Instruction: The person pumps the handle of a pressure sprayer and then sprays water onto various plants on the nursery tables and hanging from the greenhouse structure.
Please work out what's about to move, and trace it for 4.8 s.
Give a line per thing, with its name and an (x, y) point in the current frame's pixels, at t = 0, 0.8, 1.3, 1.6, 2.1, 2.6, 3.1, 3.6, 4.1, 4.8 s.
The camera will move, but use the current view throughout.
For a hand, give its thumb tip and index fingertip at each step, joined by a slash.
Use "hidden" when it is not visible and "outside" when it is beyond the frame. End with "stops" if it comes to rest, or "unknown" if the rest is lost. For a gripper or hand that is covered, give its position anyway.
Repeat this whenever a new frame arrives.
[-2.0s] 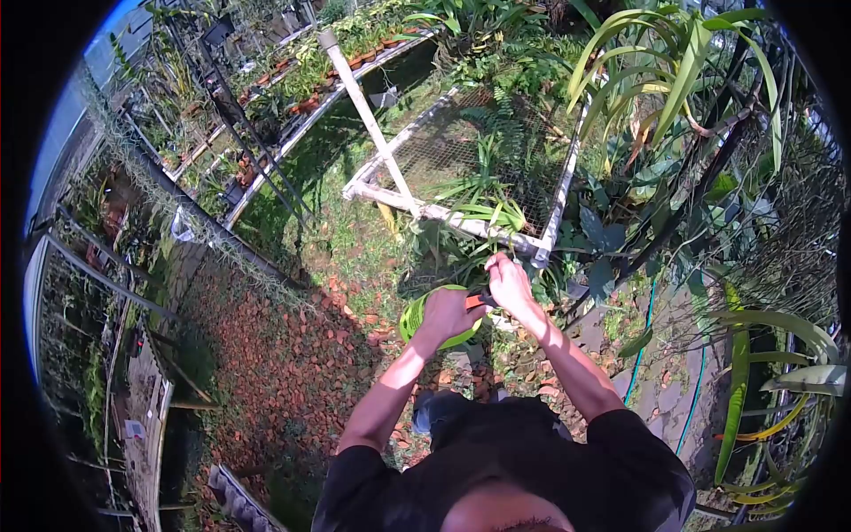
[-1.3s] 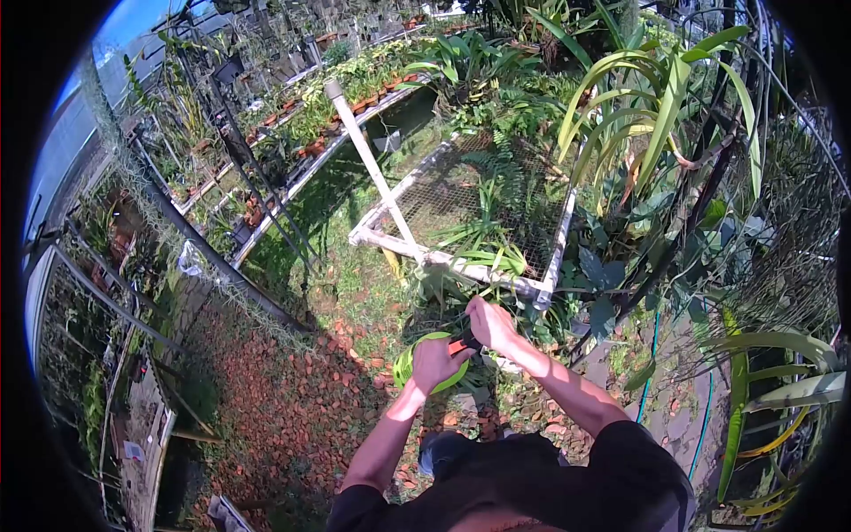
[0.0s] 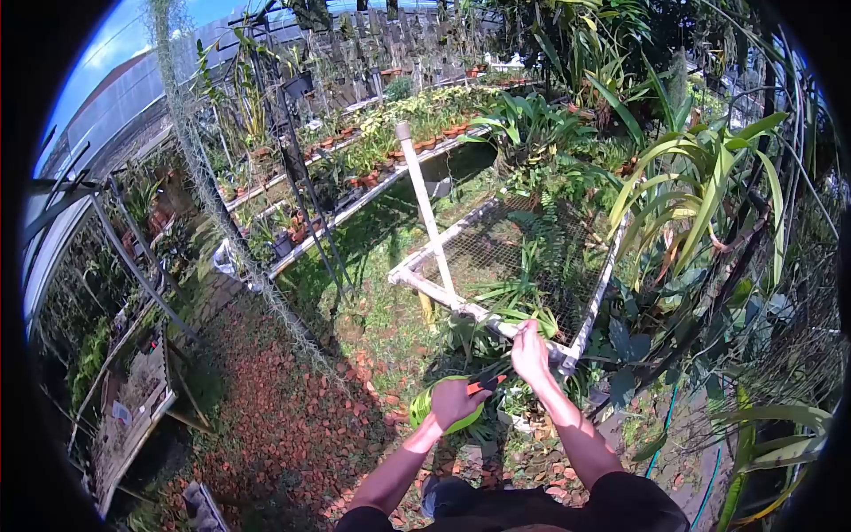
green pump pressure sprayer: (456, 403) (424, 380) (388, 367) (397, 367) (468, 377) (535, 242) (511, 175) (495, 202) (554, 199) (605, 167)
left hand: (491, 398)/(467, 397) (448, 378)/(435, 374) (414, 369)/(401, 366) (418, 366)/(410, 362) (438, 381)/(452, 369) (491, 288)/(486, 247) (443, 223)/(449, 194) (439, 233)/(446, 210) (507, 226)/(508, 214) (568, 189)/(565, 188)
right hand: (510, 346)/(513, 343) (466, 336)/(467, 332) (439, 321)/(441, 314) (432, 340)/(439, 347) (475, 357)/(468, 370) (559, 302)/(529, 288) (514, 224)/(484, 207) (505, 239)/(478, 224) (569, 207)/(551, 202) (620, 160)/(608, 158)

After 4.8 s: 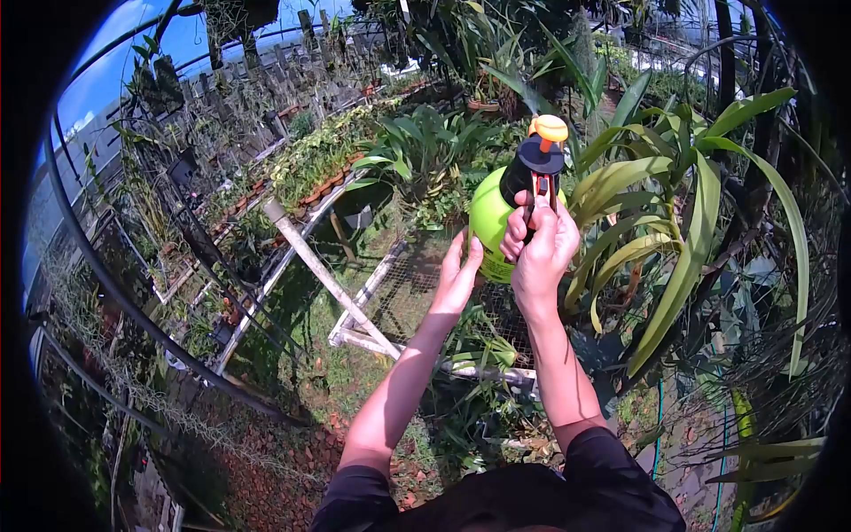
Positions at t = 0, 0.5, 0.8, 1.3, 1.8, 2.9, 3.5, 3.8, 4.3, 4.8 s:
green pump pressure sprayer: (519, 202) (508, 197) (483, 228) (493, 328) (416, 384) (481, 398) (468, 361) (422, 390) (311, 373) (289, 340)
left hand: (476, 240)/(475, 230) (468, 239)/(469, 231) (453, 273)/(448, 263) (470, 368)/(467, 354) (398, 414)/(411, 400) (452, 424)/(452, 405) (459, 405)/(446, 383) (422, 433)/(420, 409) (311, 407)/(309, 392) (296, 381)/(293, 359)
right hand: (539, 199)/(520, 199) (510, 193)/(496, 196) (496, 230)/(477, 235) (489, 338)/(475, 341) (382, 401)/(374, 401) (486, 417)/(471, 414) (478, 358)/(463, 372) (408, 383)/(403, 392) (291, 365)/(290, 370) (272, 325)/(271, 329)

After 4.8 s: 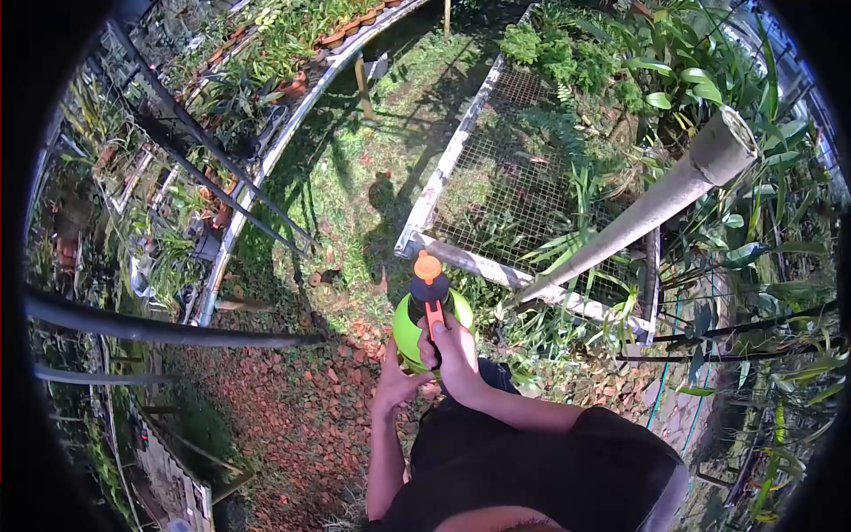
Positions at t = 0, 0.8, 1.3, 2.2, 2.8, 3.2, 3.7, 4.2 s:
green pump pressure sprayer: (431, 319) (500, 109) (445, 65) (497, 20) outside outside (505, 13) outside
left hand: (435, 377)/(403, 329) (463, 150)/(484, 126) (416, 96)/(446, 86) (472, 51)/(480, 38) (467, 25)/(483, 17) (473, 22)/(495, 13) (481, 44)/(500, 31) outside
right hand: (434, 323)/(423, 326) (451, 78)/(464, 77) (401, 37)/(415, 37) outside/(479, 2) outside outside outside outside

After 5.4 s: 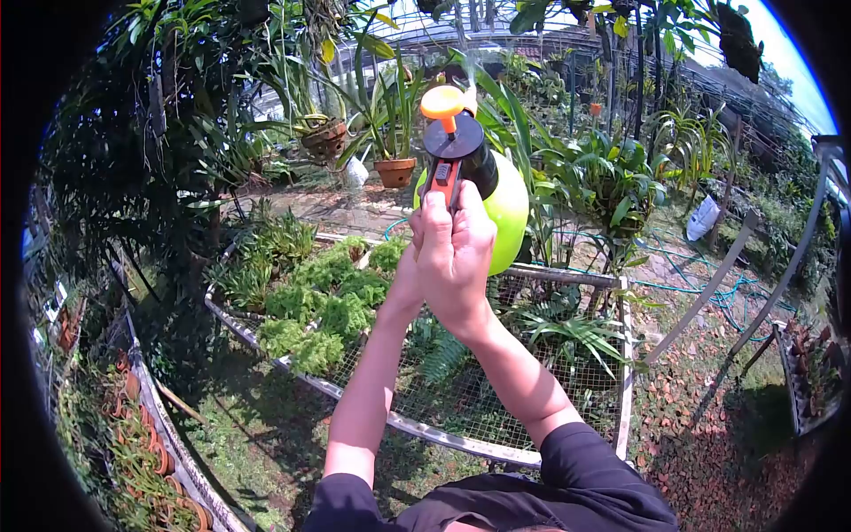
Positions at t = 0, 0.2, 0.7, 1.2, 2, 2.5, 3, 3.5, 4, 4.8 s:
green pump pressure sprayer: (471, 193) (453, 228) (432, 234) (428, 288) (412, 248) (393, 222) (423, 212) (396, 237) (410, 273) (300, 289)
left hand: (454, 248)/(449, 224) (444, 281)/(438, 255) (428, 291)/(416, 249) (423, 343)/(406, 312) (413, 300)/(382, 273) (396, 283)/(367, 257) (418, 265)/(394, 243) (401, 293)/(375, 272) (403, 328)/(387, 307) (309, 337)/(301, 316)
right hand: (431, 196)/(427, 207) (418, 221)/(414, 232) (390, 254)/(380, 248) (418, 276)/(409, 280) (420, 247)/(407, 253) (396, 215)/(386, 221) (426, 204)/(414, 209) (394, 227)/(386, 232) (402, 262)/(394, 266) (271, 293)/(268, 293)

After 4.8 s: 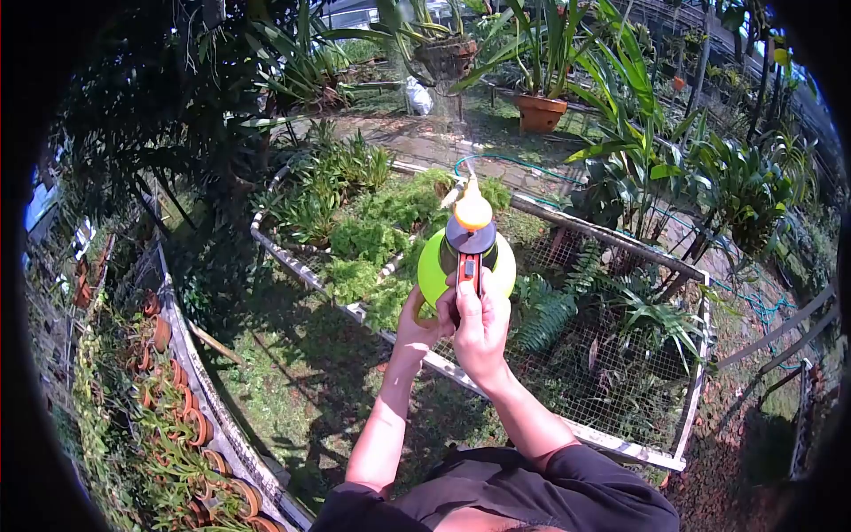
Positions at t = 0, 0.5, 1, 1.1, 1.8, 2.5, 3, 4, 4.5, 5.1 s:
green pump pressure sprayer: (467, 259) (551, 284) (531, 252) (515, 249) (408, 166) (319, 191) (319, 227) (377, 182) (430, 192) (454, 208)
left hand: (453, 318)/(430, 282) (519, 331)/(508, 286) (511, 307)/(491, 273) (499, 304)/(479, 272) (402, 227)/(389, 195) (329, 243)/(325, 213) (331, 278)/(323, 253) (382, 236)/(372, 209) (423, 245)/(408, 215) (441, 256)/(425, 225)
right hand: (465, 282)/(451, 278) (556, 300)/(537, 303) (533, 256)/(520, 266) (517, 249)/(506, 259) (377, 167)/(368, 174) (274, 200)/(273, 207) (277, 230)/(278, 237) (337, 186)/(335, 192) (418, 184)/(408, 195) (460, 204)/(448, 215)

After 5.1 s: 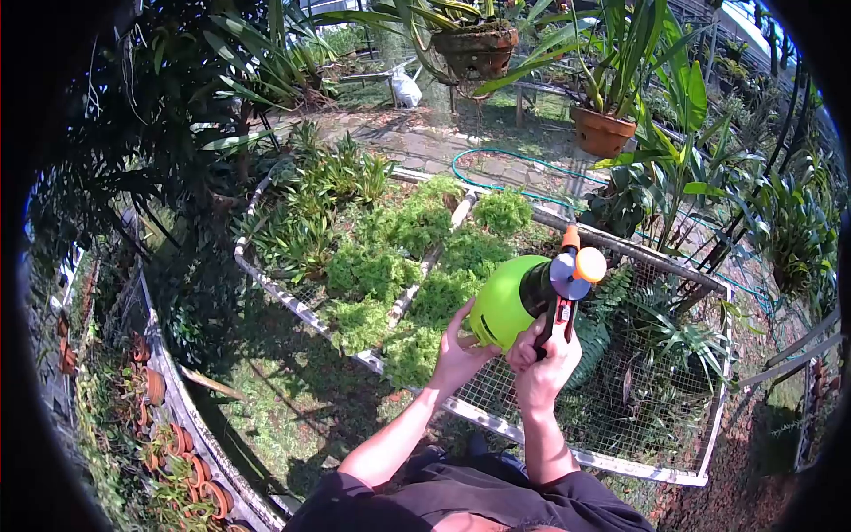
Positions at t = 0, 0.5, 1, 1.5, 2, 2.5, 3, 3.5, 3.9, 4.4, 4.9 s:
green pump pressure sprayer: (527, 295) (403, 224) (306, 237) (284, 273) (293, 246) (354, 265) (334, 281) (309, 214) (290, 243) (279, 226) (268, 221)
left hand: (501, 346)/(472, 299) (403, 289)/(371, 239) (324, 293)/(310, 243) (301, 319)/(289, 293) (322, 300)/(291, 276) (365, 317)/(339, 298) (356, 331)/(324, 315) (329, 271)/(298, 245) (312, 295)/(295, 273) (290, 279)/(278, 256) (280, 268)/(285, 249)
right hand: (560, 320)/(537, 330) (372, 267)/(360, 278) (260, 274)/(265, 280) (257, 274)/(254, 288) (264, 256)/(265, 275) (339, 258)/(334, 271) (326, 284)/(321, 290) (292, 223)/(293, 243) (264, 250)/(263, 260) (250, 231)/(246, 236) (222, 229)/(222, 231)

